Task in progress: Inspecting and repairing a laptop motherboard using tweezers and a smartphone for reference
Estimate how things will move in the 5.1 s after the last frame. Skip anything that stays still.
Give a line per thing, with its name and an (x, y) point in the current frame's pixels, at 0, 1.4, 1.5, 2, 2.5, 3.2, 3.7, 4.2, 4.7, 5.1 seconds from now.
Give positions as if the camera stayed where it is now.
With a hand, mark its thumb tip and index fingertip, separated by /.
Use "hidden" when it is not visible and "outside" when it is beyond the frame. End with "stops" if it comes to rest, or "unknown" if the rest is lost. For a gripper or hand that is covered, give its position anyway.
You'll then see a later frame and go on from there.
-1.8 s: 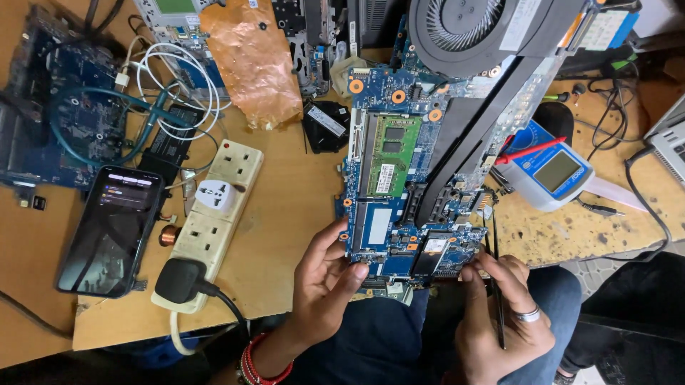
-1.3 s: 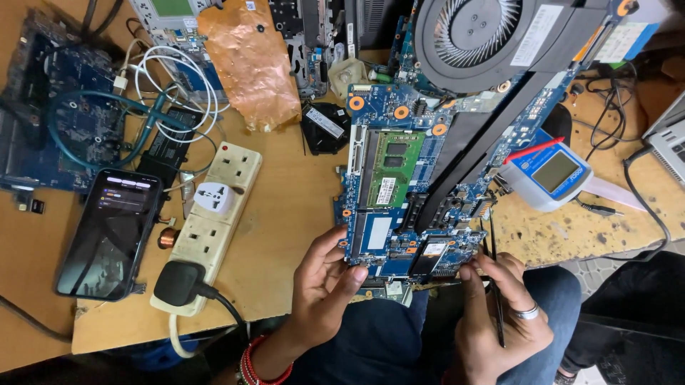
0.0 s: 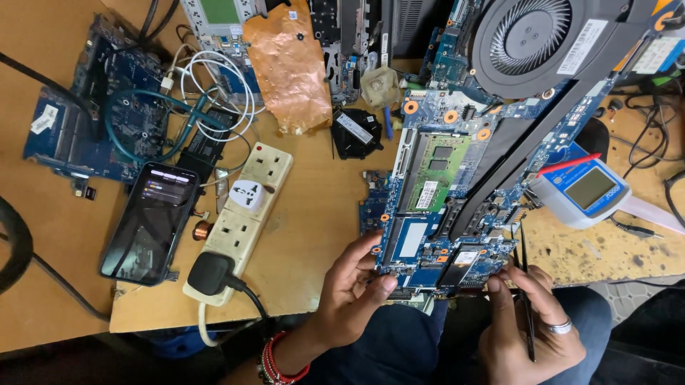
blue laptop motherboard with fan and green RAM: (484, 171) (395, 137) (398, 136) (398, 138) (397, 139) (399, 139) (404, 140) (418, 149) (424, 153) (417, 153)
black tweezers: (527, 291) (462, 313) (452, 311) (448, 325) (445, 323) (435, 320) (446, 323) (449, 312) (460, 307) (472, 312)
left hand: (388, 282)/(384, 235) (380, 262)/(368, 210) (385, 266)/(377, 217) (397, 298)/(380, 217) (396, 299)/(383, 219) (399, 301)/(386, 223) (401, 297)/(388, 222) (402, 294)/(395, 224) (393, 281)/(392, 227) (391, 275)/(384, 226)
right hand: (491, 274)/(511, 271) (459, 320)/(472, 294) (444, 314)/(455, 293) (443, 318)/(445, 309) (438, 322)/(442, 311) (425, 314)/(431, 303) (432, 312)/(436, 303) (457, 315)/(460, 309) (457, 316)/(469, 307) (469, 317)/(476, 310)

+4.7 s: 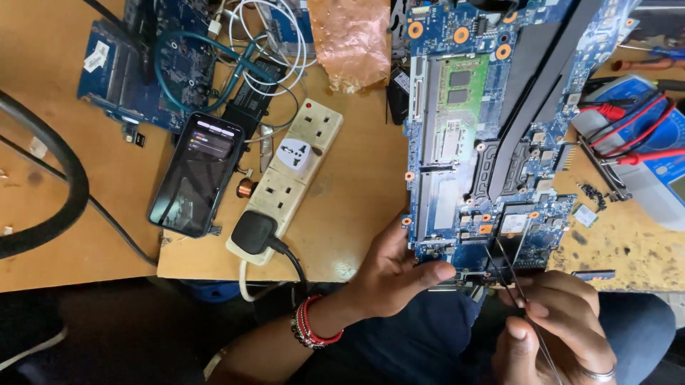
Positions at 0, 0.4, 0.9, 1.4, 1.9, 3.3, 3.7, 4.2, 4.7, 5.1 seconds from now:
blue laptop motherboard with fan and green RAM: (503, 123) (491, 123) (490, 118) (468, 109) (462, 106) (460, 101) (459, 101) (461, 100) (469, 97) (470, 98)
black tweezers: (524, 307) (540, 316) (545, 307) (603, 310) (607, 307) (589, 319) (600, 317) (602, 313) (603, 337) (556, 337)
left hand: (447, 268)/(448, 207) (442, 260)/(437, 205) (440, 256)/(436, 205) (427, 251)/(411, 211) (421, 253)/(401, 194) (420, 253)/(396, 190) (420, 254)/(393, 191) (423, 256)/(400, 197) (426, 257)/(415, 187) (422, 253)/(422, 197)
right hand: (520, 316)/(534, 308) (538, 321)/(545, 313) (549, 315)/(548, 309) (605, 316)/(626, 326) (604, 311)/(625, 320) (594, 310)/(610, 323) (594, 316)/(620, 322) (588, 310)/(620, 316) (592, 333)/(611, 334) (547, 324)/(550, 321)

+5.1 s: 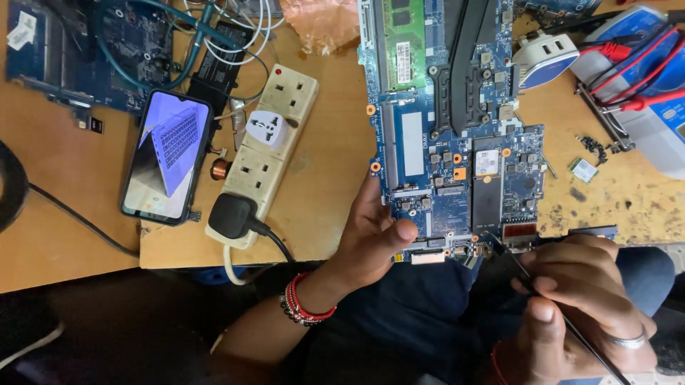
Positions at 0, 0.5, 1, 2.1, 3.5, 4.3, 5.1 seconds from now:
blue laptop motherboard with fan and green RAM: (455, 47) (447, 47) (446, 46) (447, 47) (444, 49) (430, 44) (419, 38)
black tweezers: (551, 306) (548, 315) (541, 311) (540, 313) (545, 312) (533, 305) (506, 298)
left hand: (409, 226)/(409, 165) (405, 226)/(396, 162) (406, 226)/(394, 163) (406, 226)/(394, 160) (408, 230)/(390, 163) (404, 223)/(376, 156) (393, 219)/(359, 164)
right hand: (542, 293)/(546, 289) (522, 293)/(515, 287) (517, 294)/(513, 289) (517, 298)/(513, 292) (519, 299)/(523, 293) (504, 288)/(513, 292) (481, 285)/(490, 292)

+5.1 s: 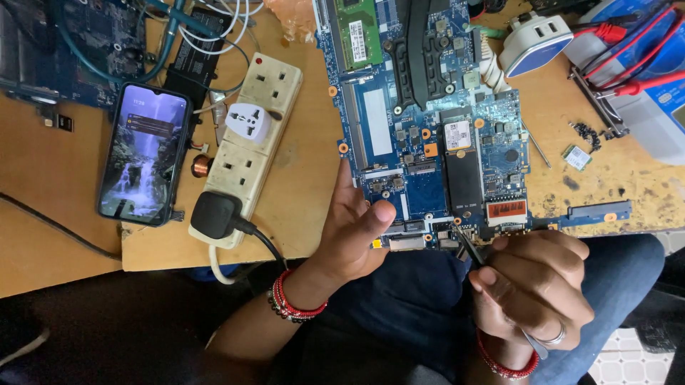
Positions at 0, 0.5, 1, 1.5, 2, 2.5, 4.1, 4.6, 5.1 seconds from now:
blue laptop motherboard with fan and green RAM: (408, 21) (406, 21) (405, 19) (410, 22) (411, 23) (425, 26) (478, 66) (477, 65) (500, 76)
black tweezers: (500, 289) (500, 294) (489, 282) (508, 284) (528, 271) (520, 269) hidden hidden hidden
left hand: (385, 211)/(350, 156) (390, 209)/(356, 150) (403, 211)/(366, 144) (406, 208)/(380, 155) (405, 209)/(380, 157) (404, 209)/(377, 142) (431, 246)/(436, 173) (430, 244)/(435, 168) (434, 254)/(441, 179)
right hand: (475, 277)/(484, 283) (477, 270)/(482, 273) (470, 262)/(470, 263) (498, 280)/(489, 258) (518, 267)/(513, 253) (518, 270)/(510, 262) unknown

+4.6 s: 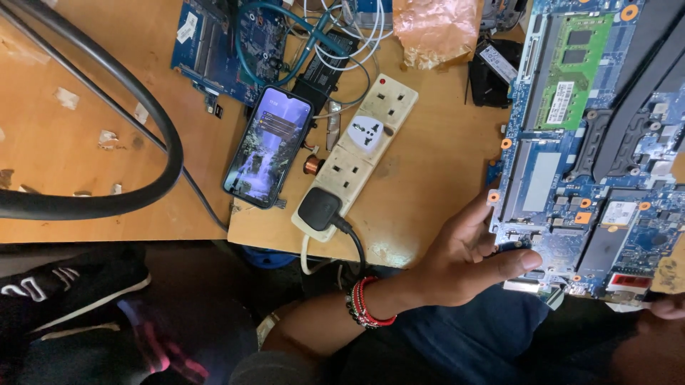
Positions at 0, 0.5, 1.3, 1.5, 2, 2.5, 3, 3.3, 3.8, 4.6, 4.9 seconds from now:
blue laptop motherboard with fan and green RAM: (619, 92) (643, 105) (652, 191) (658, 200) (660, 209) (666, 218) (662, 238) (658, 238) (655, 251) outside outside
black tweezers: hidden hidden hidden hidden hidden hidden hidden hidden hidden outside (681, 349)
left hand: (531, 260)/(542, 189) (533, 271)/(546, 201) (548, 338)/(584, 253) (543, 348)/(586, 235) (539, 330)/(573, 242) (544, 319)/(576, 228) (545, 295)/(578, 238) (546, 306)/(580, 241) (544, 291)/(578, 245) (511, 257)/(514, 189) (512, 262)/(516, 198)

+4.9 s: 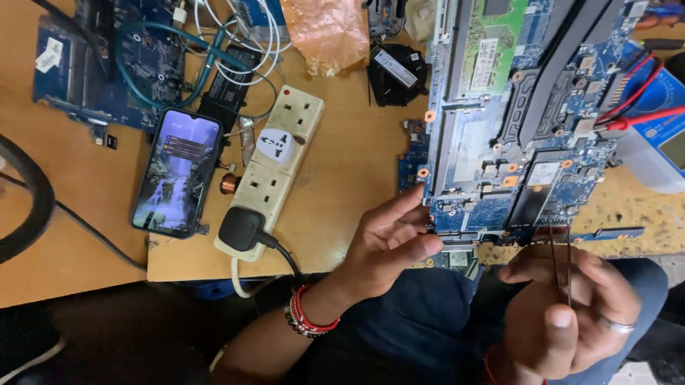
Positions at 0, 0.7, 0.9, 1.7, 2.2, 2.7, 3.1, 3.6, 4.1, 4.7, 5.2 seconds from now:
blue laptop motherboard with fan and green RAM: (541, 66) (548, 67) (541, 62) (540, 68) (555, 84) (565, 88) (572, 87) (548, 75) (556, 119) (592, 171) (596, 110)
black tweezers: (564, 294) (541, 270) (539, 274) (532, 274) (546, 270) (546, 270) (552, 269) hidden hidden hidden (609, 229)
left hand: (429, 247)/(421, 190) (435, 252)/(429, 194) (435, 251)/(425, 189) (434, 250)/(423, 190) (433, 252)/(427, 199) (436, 253)/(432, 199) (444, 255)/(444, 197) (441, 248)/(443, 185) (447, 262)/(451, 198) (462, 287)/(479, 230) (441, 227)/(440, 194)
right hand: (560, 305)/(588, 258) (537, 287)/(562, 267) (537, 287)/(557, 269) (527, 287)/(547, 273) (546, 293)/(570, 278) (546, 290)/(570, 276) (551, 284)/(569, 262) (544, 325)/(550, 269) (580, 263)/(570, 252) (554, 237)/(574, 233) (564, 228)/(575, 227)

